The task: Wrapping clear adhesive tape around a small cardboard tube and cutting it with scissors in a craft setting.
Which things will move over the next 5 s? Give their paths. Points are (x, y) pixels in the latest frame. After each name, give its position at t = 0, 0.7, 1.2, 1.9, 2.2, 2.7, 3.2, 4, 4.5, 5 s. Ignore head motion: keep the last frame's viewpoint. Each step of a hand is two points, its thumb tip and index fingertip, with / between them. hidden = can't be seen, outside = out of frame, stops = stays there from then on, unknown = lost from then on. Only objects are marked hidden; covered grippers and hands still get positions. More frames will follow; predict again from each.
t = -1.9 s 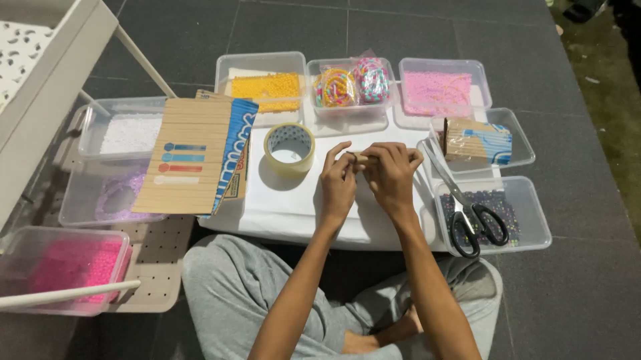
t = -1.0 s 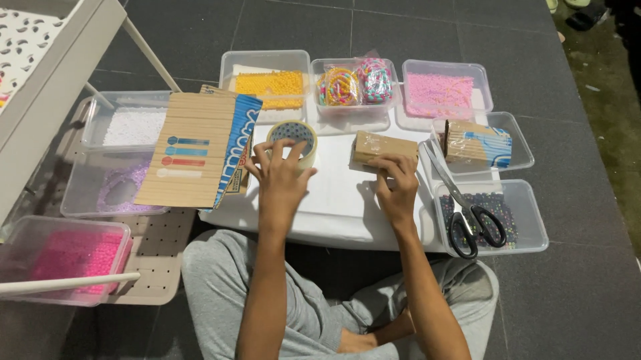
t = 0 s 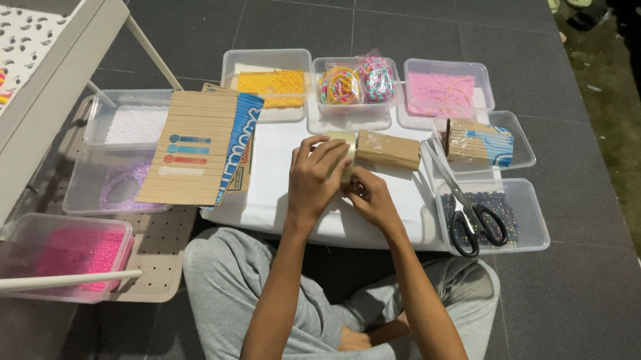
left hand: (353, 159)/(350, 147) (334, 156)/(351, 159) (351, 169)/(359, 172) (336, 179)/(348, 154) (346, 168)/(347, 168) (349, 170)/(344, 157) (343, 161)/(349, 156) (337, 167)/(352, 160) (353, 167)/(351, 170) (353, 166)/(358, 163)
right hand: (345, 190)/(345, 184) (337, 190)/(338, 195) (346, 181)/(352, 187) (347, 173)/(348, 179) (345, 176)/(350, 184) stops

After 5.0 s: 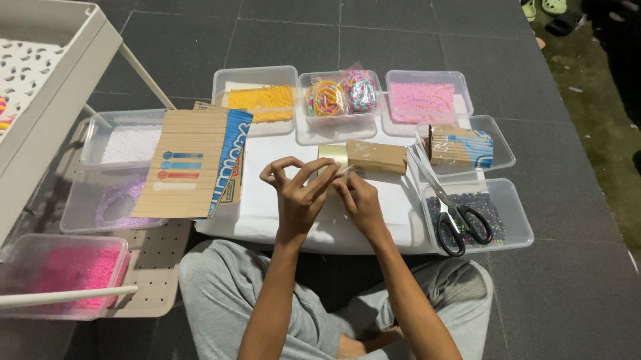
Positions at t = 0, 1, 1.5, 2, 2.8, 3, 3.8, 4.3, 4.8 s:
roll of clear adhesive tape: (333, 165) (334, 173) (343, 176) (343, 180) (340, 181) (339, 180) (349, 179) (286, 153) (286, 151)
black-handled scissors: (448, 204) (449, 205) (467, 195) (419, 183) (406, 172) (406, 171) (408, 172) (449, 184) (464, 206)
left hand: (339, 171)/(343, 168) (348, 154)/(346, 153) (354, 152)/(351, 148) (363, 163)/(357, 157) (354, 150)/(350, 143) (351, 149)/(348, 141) (363, 192)/(303, 155) (307, 176)/(302, 131) (320, 157)/(319, 142)
right hand: (333, 182)/(341, 191) (444, 232)/(461, 210) (457, 228)/(485, 186) (445, 226)/(421, 177) (410, 196)/(403, 164) (400, 196)/(400, 164) (399, 208)/(409, 164) (440, 214)/(460, 188) (461, 240)/(480, 207)

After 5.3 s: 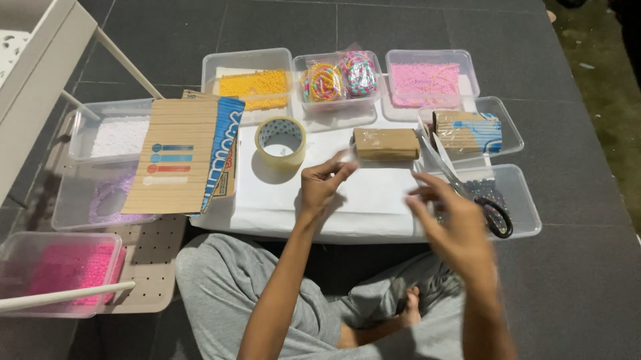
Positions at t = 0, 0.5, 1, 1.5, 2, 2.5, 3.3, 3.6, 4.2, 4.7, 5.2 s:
small plain brown cardboard tube: (386, 144) (386, 144) (378, 145) (379, 144) (378, 144) (375, 145) (376, 150) (374, 153) (371, 159) (365, 147) (365, 145)
left hand: (360, 167)/(355, 159) (345, 158)/(346, 144) (346, 152)/(342, 146) (353, 161)/(350, 159) (352, 162)/(350, 161) (350, 160)/(347, 160) (345, 159)/(341, 157) (343, 161)/(343, 154) (355, 156)/(355, 150) (351, 162)/(342, 134) (345, 155)/(334, 139)
right hand: (408, 202)/(414, 177) (359, 160)/(361, 157) (363, 150)/(367, 147) (357, 157)/(362, 150) (362, 153)/(369, 143) (354, 159)/(347, 143) (355, 159)/(355, 142) (356, 153)/(359, 137) (358, 162)/(353, 157) (365, 161)/(366, 140) (373, 157)/(380, 134)

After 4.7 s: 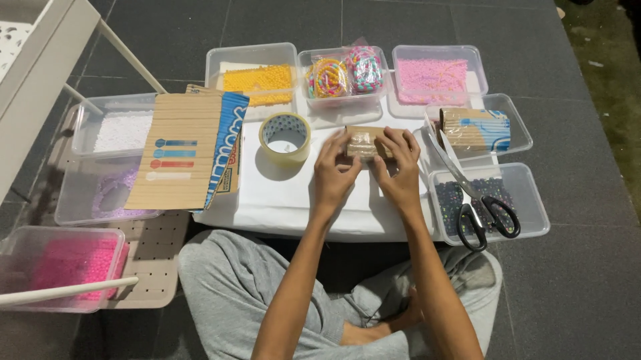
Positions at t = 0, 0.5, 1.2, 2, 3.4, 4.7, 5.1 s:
roll of clear adhesive tape: (284, 139) (284, 139) (284, 139) (284, 139) (284, 139) (323, 158) (322, 156)
left hand: (360, 159)/(352, 131) (354, 152)/(343, 135) (352, 149)/(342, 146) (358, 148)/(348, 156) (361, 173)/(352, 153) (319, 143)/(318, 134) (316, 138)/(317, 139)
right hand: (374, 158)/(376, 137) (381, 154)/(389, 131) (375, 161)/(422, 120) (369, 165)/(387, 129) (369, 154)/(370, 135) (329, 185)/(328, 180) (322, 172)/(328, 190)

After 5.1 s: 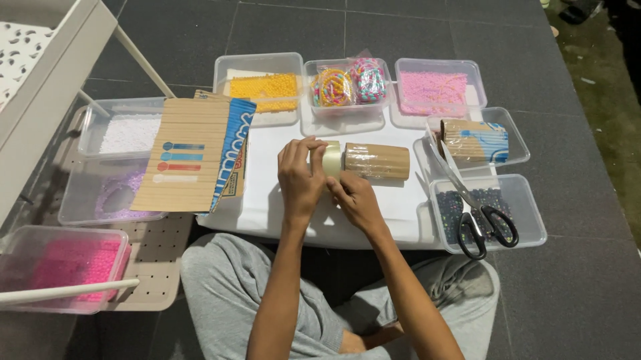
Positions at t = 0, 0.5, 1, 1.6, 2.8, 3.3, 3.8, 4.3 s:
roll of clear adhesive tape: (327, 162) (325, 157) (325, 159) (328, 164) (336, 173) (332, 165) (334, 171) (330, 175)
black-handled scissors: (470, 202) (470, 202) (470, 202) (470, 202) (473, 206) (480, 204) (424, 177) (398, 163)
left hand: (324, 144)/(325, 146) (338, 158)/(345, 166) (336, 146)/(338, 146) (342, 147)/(336, 139) (350, 149)/(348, 141) (346, 146)/(341, 143) (350, 151)/(344, 143) (352, 150)/(346, 145)
right hand: (327, 178)/(333, 195) (333, 171)/(337, 189) (329, 171)/(333, 192) (327, 169)/(329, 184) (467, 242)/(487, 218) (472, 242)/(509, 201) (427, 231)/(427, 168) (399, 190)/(396, 157)

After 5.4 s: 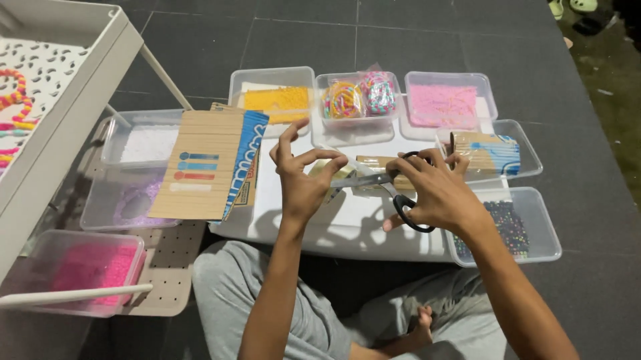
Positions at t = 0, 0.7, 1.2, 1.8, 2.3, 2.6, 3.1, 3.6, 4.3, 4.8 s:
roll of clear adhesive tape: (329, 182) (333, 191) (329, 187) (333, 191) (336, 179) (311, 168) (295, 165) stops
black-handled scissors: (385, 179) (382, 183) (398, 175) (388, 179) (399, 176) (445, 155) (472, 207) stops
left hand: (352, 159)/(343, 155) (332, 162)/(325, 154) (337, 157)/(333, 152) (351, 166)/(346, 158) (356, 192)/(296, 129) (332, 191)/(293, 129) (328, 194)/(314, 135) (380, 182)/(378, 167) (379, 182)/(374, 166) (352, 170)/(361, 164)
right hand: (385, 228)/(389, 175) (390, 222)/(390, 172) (397, 218)/(402, 165) (387, 219)/(391, 173) (403, 198)/(402, 169) (438, 191)/(455, 154) (475, 236)/(489, 206) (447, 222)/(454, 203) (382, 171)/(397, 160) (400, 164)/(411, 153)

